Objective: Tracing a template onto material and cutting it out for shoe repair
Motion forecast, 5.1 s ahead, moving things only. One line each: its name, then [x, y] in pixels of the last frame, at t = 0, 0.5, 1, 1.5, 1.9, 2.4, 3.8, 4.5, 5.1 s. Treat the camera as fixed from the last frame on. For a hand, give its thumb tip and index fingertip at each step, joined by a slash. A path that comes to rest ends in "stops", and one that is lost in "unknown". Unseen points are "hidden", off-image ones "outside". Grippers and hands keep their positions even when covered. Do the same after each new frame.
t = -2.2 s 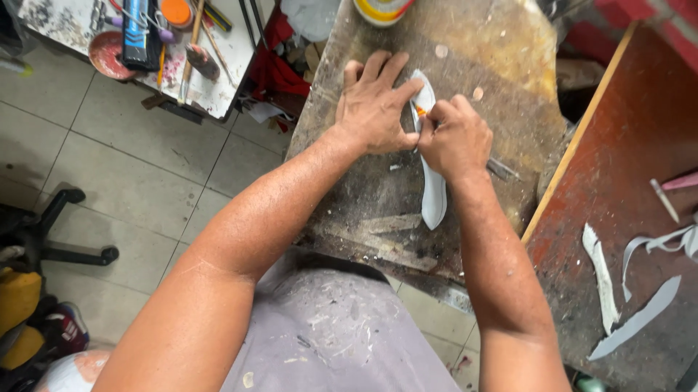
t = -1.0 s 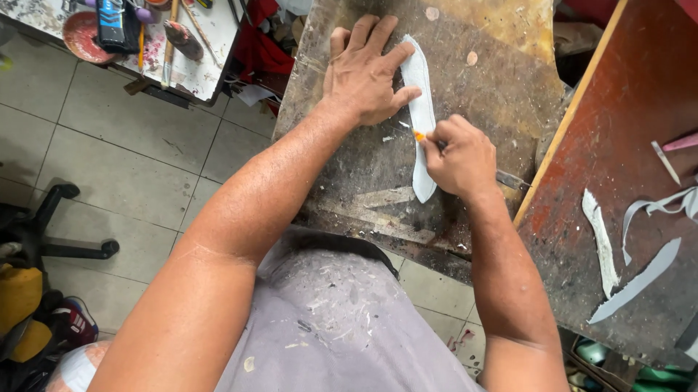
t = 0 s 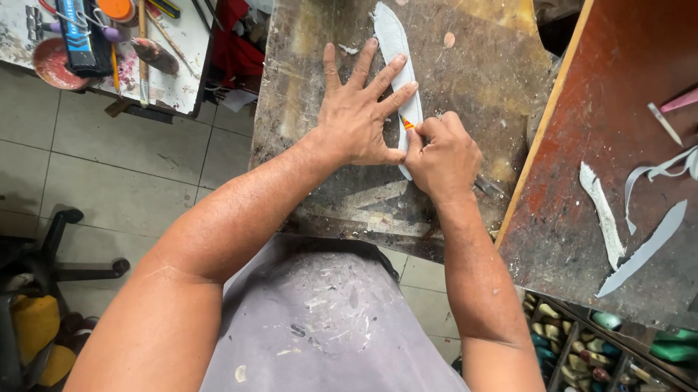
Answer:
metal cutting knife with orange band: [409, 125] [407, 128] [408, 132] [405, 137] [408, 151] [431, 163] [415, 158] stops
left hand: [415, 153]/[413, 81] [413, 153]/[412, 79] [414, 160]/[414, 80] [415, 167]/[414, 81] [405, 145]/[413, 82] [421, 129]/[419, 71] [420, 145]/[419, 70] stops
right hand: [411, 129]/[419, 137] [409, 135]/[418, 143] [412, 141]/[421, 147] [409, 147]/[420, 154] [411, 160]/[422, 167] [433, 169]/[437, 175] [420, 166]/[438, 171] [422, 170]/[437, 173] [423, 164]/[432, 170]

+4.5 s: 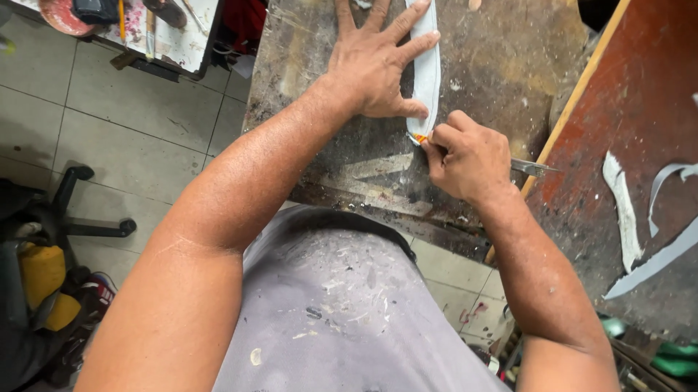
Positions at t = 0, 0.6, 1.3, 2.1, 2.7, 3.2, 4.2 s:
metal cutting knife with orange band: [422, 138] [425, 135] [423, 135] [423, 138] [426, 160] [418, 119] [418, 136]
left hand: [428, 119]/[436, 38] [428, 119]/[435, 38] [428, 118]/[435, 36] [429, 118]/[436, 36] [429, 119]/[436, 36] [429, 91]/[434, 40] [431, 92]/[435, 36]
right hand: [428, 148]/[443, 153] [430, 142]/[438, 149] [425, 140]/[440, 151] [426, 144]/[443, 151] [433, 156]/[448, 166] [420, 131]/[429, 139] [421, 139]/[439, 151]

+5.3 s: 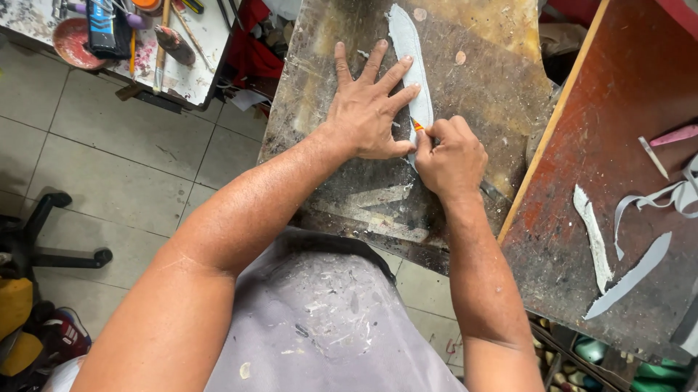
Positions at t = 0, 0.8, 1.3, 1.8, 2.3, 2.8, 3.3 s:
metal cutting knife with orange band: [419, 127] [416, 131] [414, 163] [426, 132] stops
left hand: [419, 146]/[415, 89] [420, 154]/[417, 86] [402, 178]/[416, 87] [406, 138]/[413, 102] [389, 120]/[381, 107] outside [264, 119]/[153, 17]
right hand: [422, 134]/[429, 141] [420, 142]/[429, 150] [420, 167]/[428, 173] [427, 141]/[434, 145] [426, 141]/[435, 141] [427, 141]/[435, 144] [427, 145]/[433, 138]

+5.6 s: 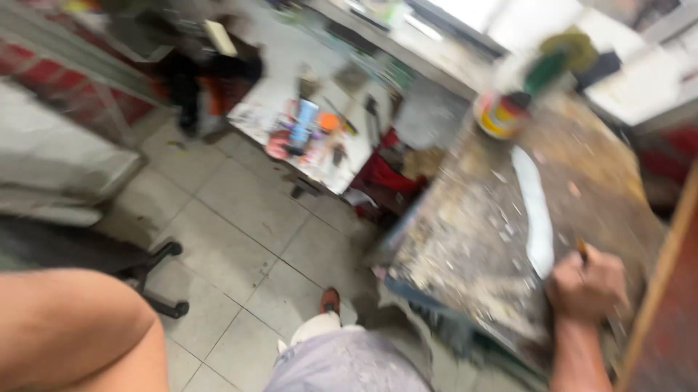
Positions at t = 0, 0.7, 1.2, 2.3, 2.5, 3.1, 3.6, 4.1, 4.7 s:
metal cutting knife with orange band: [582, 250] [608, 227] [607, 224] [563, 233] [538, 218] [529, 207] [528, 214] stops
curved white strip of material with traced outline: [536, 212] [552, 200] [553, 199] [537, 209] stops
right hand: [583, 257]/[584, 246] [568, 233]/[600, 230] [568, 229]/[601, 233] [571, 238]/[566, 227] [545, 223]/[546, 222] [532, 209]/[539, 214] [530, 216]/[540, 220] [534, 221]/[544, 227] [532, 226]/[545, 234]

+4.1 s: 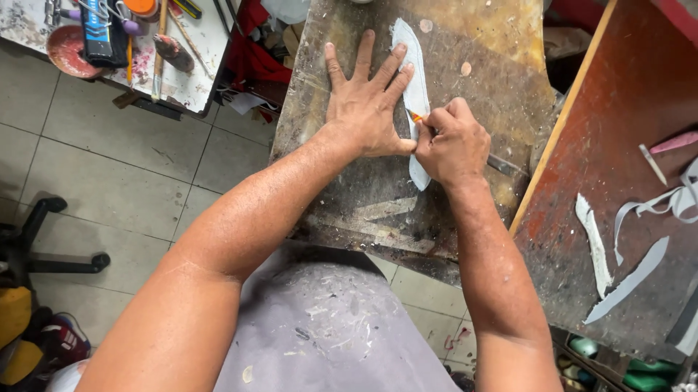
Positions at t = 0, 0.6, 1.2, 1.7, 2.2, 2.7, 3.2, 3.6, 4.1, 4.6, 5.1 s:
metal cutting knife with orange band: [417, 119] [416, 120] [419, 147] [445, 144] [405, 93] [402, 91] [401, 94] [400, 98] [412, 114] [414, 115] [414, 121]
curved white strip of material with traced outline: [418, 102] [418, 104] [419, 106] [419, 117] [409, 101] [407, 97] [406, 98] [407, 97] [414, 108] [414, 116] [415, 118]
left hand: [426, 146]/[412, 64] [424, 146]/[412, 66] [417, 169]/[413, 64] [399, 104]/[401, 63] [406, 67]/[391, 44] [408, 76]/[389, 42] [406, 77]/[388, 39] [407, 77]/[386, 45] [410, 72]/[388, 44] [423, 108]/[409, 77] [422, 111]/[411, 71]
right hand: [421, 123]/[431, 129] [419, 129]/[433, 137] [424, 148]/[435, 157] [451, 149]/[451, 151] [407, 99]/[413, 103] [404, 97]/[411, 103] [404, 98]/[416, 104] [407, 106]/[417, 113] [418, 118]/[424, 123] [418, 122]/[427, 133] [418, 128]/[424, 134]

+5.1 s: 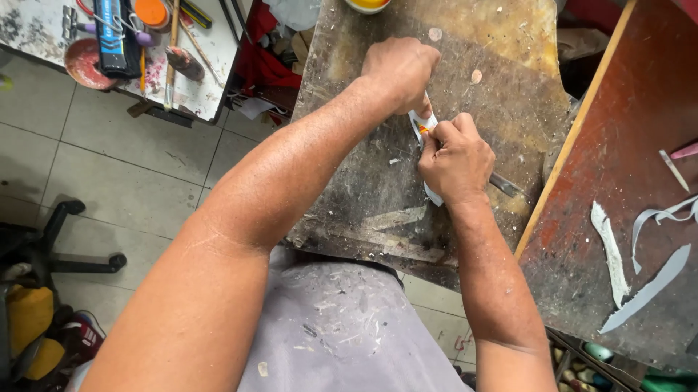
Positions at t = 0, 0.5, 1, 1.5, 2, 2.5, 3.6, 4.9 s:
metal cutting knife with orange band: [423, 130] [424, 132] [425, 145] [451, 138] [420, 70] [417, 66] [486, 159] [407, 104]
curved white strip of material with traced outline: [424, 126] [426, 126] [428, 129] [432, 117] [429, 118] [427, 118] [456, 125] [416, 122]
left hand: [432, 119]/[420, 79] [429, 118]/[418, 82] [432, 113]/[419, 82] [421, 109]/[414, 72] [419, 107]/[419, 35] [426, 114]/[423, 17] [410, 122]/[388, 97] [410, 92]/[395, 49]
right hand: [427, 136]/[434, 143] [426, 139]/[437, 146] [427, 145]/[442, 156] [457, 142]/[457, 148] [425, 77]/[429, 80] [422, 65]/[432, 75] [456, 152]/[477, 158] [413, 107]/[422, 110]

